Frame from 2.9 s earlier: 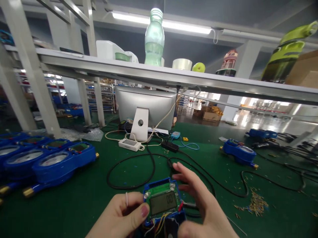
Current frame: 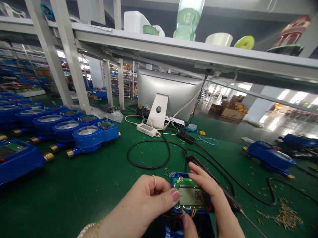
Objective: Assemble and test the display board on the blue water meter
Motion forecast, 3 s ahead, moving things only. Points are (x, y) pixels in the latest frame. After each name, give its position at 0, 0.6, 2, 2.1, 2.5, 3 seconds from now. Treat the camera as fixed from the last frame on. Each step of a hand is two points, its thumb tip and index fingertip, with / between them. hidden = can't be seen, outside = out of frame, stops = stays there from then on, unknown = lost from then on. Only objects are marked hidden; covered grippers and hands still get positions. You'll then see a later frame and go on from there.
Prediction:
LCD display board in blue housing: (191, 194) (191, 198) (190, 198) (192, 199) (193, 206) (195, 211)
left hand: (182, 189)/(170, 201) (186, 192)/(172, 203) (183, 192)/(169, 207) (183, 192)/(169, 207) (185, 198)/(171, 207) outside/(173, 170)
right hand: (193, 195)/(186, 169) (193, 214)/(187, 177) (181, 217)/(188, 174) (180, 220)/(190, 175) (182, 218)/(188, 178) (184, 222)/(191, 184)

